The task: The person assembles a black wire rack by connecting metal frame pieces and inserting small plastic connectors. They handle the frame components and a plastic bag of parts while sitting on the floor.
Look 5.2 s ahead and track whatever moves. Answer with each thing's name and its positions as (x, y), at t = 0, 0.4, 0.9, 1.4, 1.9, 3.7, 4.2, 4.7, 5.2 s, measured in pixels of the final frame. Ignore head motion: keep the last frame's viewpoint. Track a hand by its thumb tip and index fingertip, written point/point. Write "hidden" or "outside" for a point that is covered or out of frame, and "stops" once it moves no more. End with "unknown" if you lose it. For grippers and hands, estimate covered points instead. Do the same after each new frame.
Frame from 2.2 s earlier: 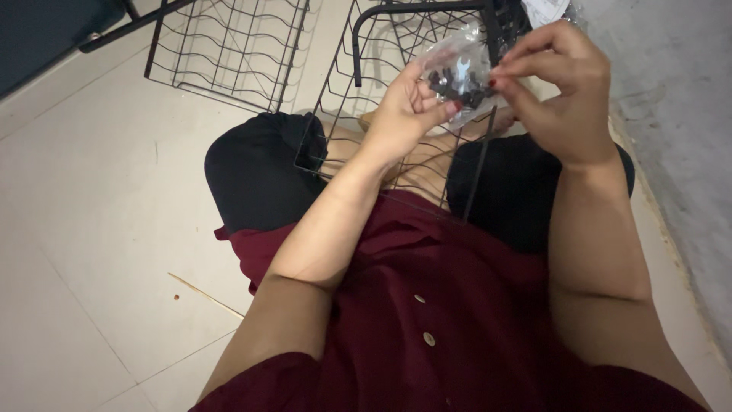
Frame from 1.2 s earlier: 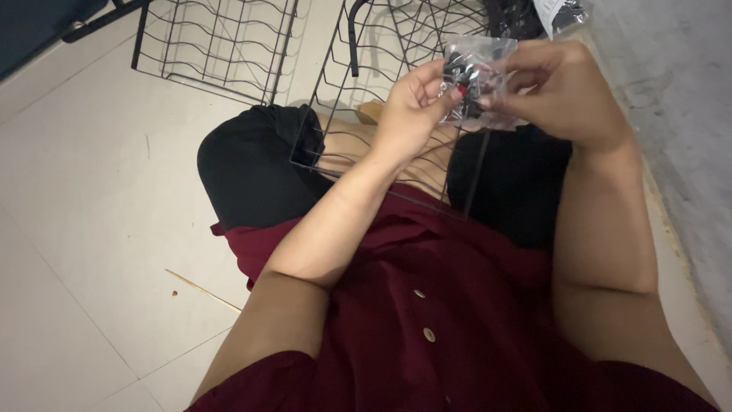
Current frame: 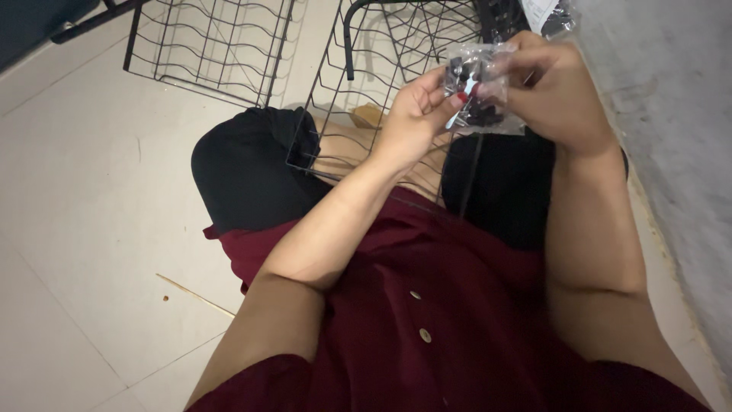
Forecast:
clear plastic bag of small parts: (480, 88) (475, 81) (486, 79) (557, 30) (548, 30) (567, 158) hidden hidden hidden
black metal side frame with curved leg: (372, 3) (372, 3) (372, 3) (372, 3) (372, 3) hidden (667, 304) (505, 107) (501, 126)
black wire rack shelf: (377, 103) (377, 103) (377, 103) (377, 103) (377, 103) (473, 140) (468, 122) (476, 118) (495, 144)
small flat silver wrench: (463, 103) (485, 78) (566, 23) hidden hidden hidden hidden (611, 51) (646, 81)
left hand: (463, 98)/(472, 67) (453, 93)/(464, 61) (457, 79)/(473, 50) (535, 46)/(541, 18) (535, 46)/(543, 22) (470, 70)/(486, 66) (484, 13)/(526, 24) (485, 129)/(533, 50) (491, 123)/(517, 106)
right hand: (482, 92)/(489, 76) (511, 58)/(516, 58) (582, 2)/(577, 16) (567, 25)/(575, 17) (556, 30)/(564, 7) unknown

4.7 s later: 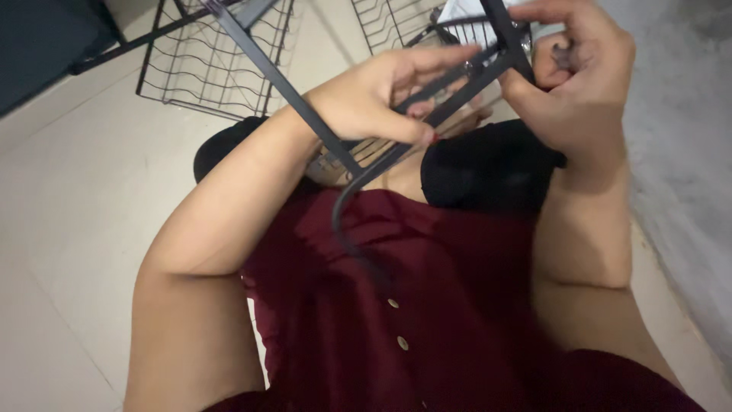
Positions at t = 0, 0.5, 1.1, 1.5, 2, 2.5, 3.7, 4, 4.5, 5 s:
black metal side frame with curved leg: (417, 120) (445, 143) (430, 137) (404, 137) (390, 142) (388, 137) (392, 142) (385, 141) (432, 156) (422, 155)
black wire rack shelf: (406, 132) (431, 157) (411, 163) (398, 152) (402, 158) (410, 152) (413, 142) (409, 140) (417, 130) (411, 122)
small flat silver wrench: (563, 54) (601, 84) hidden hidden hidden (577, 82) (527, 69) (561, 79) (556, 84) (555, 92)
left hand: (434, 140)/(482, 55) (442, 133)/(471, 115) (453, 97)/(493, 76) (446, 96)/(490, 55) (435, 124)/(488, 77) (439, 107)/(492, 53) (433, 91)/(482, 44) (430, 90)/(479, 41) (442, 98)/(495, 25) (431, 98)/(487, 23)
right hand: (506, 68)/(521, 23) (524, 79)/(562, 58) (614, 54)/(590, 79) (500, 115)/(527, 111) (494, 86)/(524, 92) (581, 88)/(574, 60) (543, 88)/(542, 77) (551, 75)/(546, 68) (546, 74)/(549, 63) (534, 74)/(531, 57)

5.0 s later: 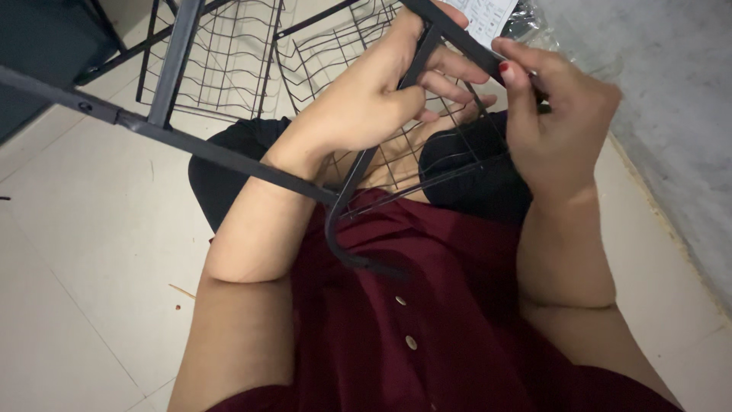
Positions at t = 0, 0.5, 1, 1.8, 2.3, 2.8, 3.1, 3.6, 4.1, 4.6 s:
black metal side frame with curved leg: (360, 160) (369, 154) (369, 145) (365, 143) (364, 148) (385, 165) (396, 164) (410, 159) (390, 143) (382, 132)
black wire rack shelf: (383, 120) (370, 122) (370, 119) (364, 116) (370, 115) (364, 106) (374, 114) (373, 104) (392, 99) (407, 87)
small flat silver wrench: (533, 78) (504, 53) (479, 33) (492, 50) (500, 60) hidden hidden hidden hidden hidden
left hand: (408, 93)/(459, 11) (422, 96)/(464, 23) (415, 83)/(443, 22) (408, 83)/(433, 25) (406, 100)/(436, 40) (447, 136)/(495, 86) (469, 152)/(517, 109) (467, 163)/(490, 101) (470, 129)/(486, 125) (489, 121)/(500, 97)
right hand: (509, 61)/(505, 43) (487, 65)/(486, 25) (504, 39)/(494, 18) (479, 49)/(476, 18) (584, 23)/(558, 29) (517, 143)/(502, 129) (516, 159)/(506, 153) (520, 162)/(511, 153) (511, 124)/(497, 116) (505, 103)/(552, 93)

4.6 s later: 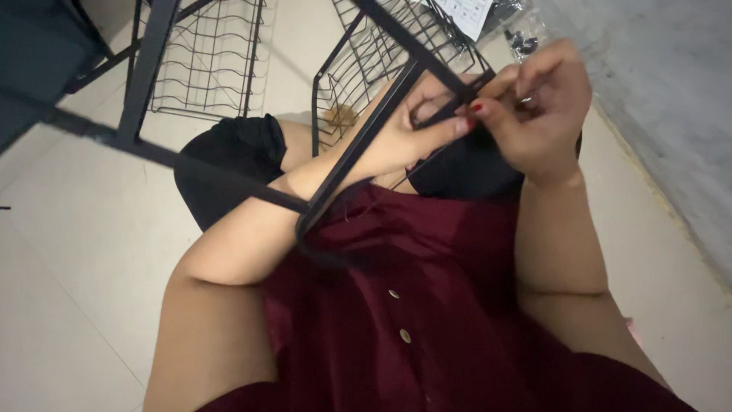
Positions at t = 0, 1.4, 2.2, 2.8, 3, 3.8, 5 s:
black metal side frame with curved leg: (360, 132) (352, 125) (341, 95) (347, 96) (337, 91) (329, 60) outside
black wire rack shelf: (383, 86) (351, 89) (352, 92) (351, 84) (346, 75) (383, 77) (394, 19)
left hand: (466, 117)/(476, 92) (443, 83)/(446, 115) (435, 109)/(440, 130) (441, 109)/(442, 130) (423, 104)/(443, 124) (430, 81)/(441, 69) outside
right hand: (479, 98)/(526, 85) (450, 84)/(442, 74) (447, 117)/(435, 109) (459, 114)/(442, 115) (444, 106)/(417, 107) (469, 67)/(465, 31) outside

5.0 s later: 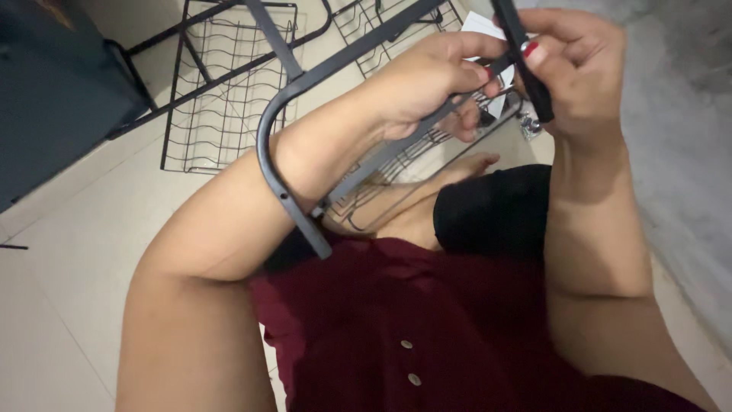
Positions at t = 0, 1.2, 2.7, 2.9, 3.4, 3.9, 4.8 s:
black metal side frame with curved leg: (366, 44) (364, 73) (352, 117) (350, 115) (330, 95) (297, 85) (251, 52)
black wire rack shelf: (412, 154) (400, 180) (374, 103) (384, 89) (441, 124) (404, 112) (375, 76)
small flat silver wrench: hidden hidden (473, 155) (485, 130) hidden hidden hidden
left hand: (483, 77)/(512, 59) (508, 66)/(494, 106) (457, 114)/(462, 104) (462, 104)/(465, 92) (469, 60)/(476, 43) (427, 31)/(439, 18) outside
right hand: (536, 48)/(513, 25) (515, 82)/(506, 54) (466, 140)/(461, 115) (480, 107)/(481, 84) (562, 48)/(552, 34) (449, 36)/(461, 12) outside

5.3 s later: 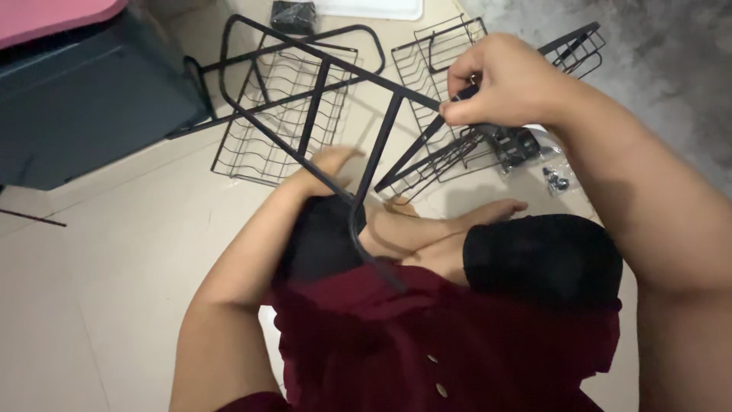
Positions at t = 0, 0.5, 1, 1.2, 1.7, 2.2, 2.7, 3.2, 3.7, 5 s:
black metal side frame with curved leg: (343, 120) (357, 93) (330, 106) (325, 112) (315, 111) (296, 154) (276, 146) (254, 120) (252, 122) (267, 124)
black wire rack shelf: (480, 126) (490, 92) (461, 84) (445, 85) (399, 96) (411, 108) (383, 94) (383, 114) (382, 135) (401, 99)
left hand: (353, 179)/(363, 151) (397, 102)/(361, 81) (404, 159)/(403, 146) (408, 158)/(402, 150) (414, 150)/(412, 132) (416, 160)/(394, 150) (386, 130)/(369, 118) (383, 135)/(370, 108) (391, 129)/(386, 101) (395, 121)/(389, 107)
right hand: (450, 117)/(461, 102) (432, 126)/(442, 106) (419, 167)/(426, 147) (427, 167)/(424, 151) (425, 155)/(423, 134) (439, 164)/(444, 144) (409, 133)/(406, 112) (398, 137)/(406, 118) (401, 134)/(389, 117) (404, 125)/(411, 103)

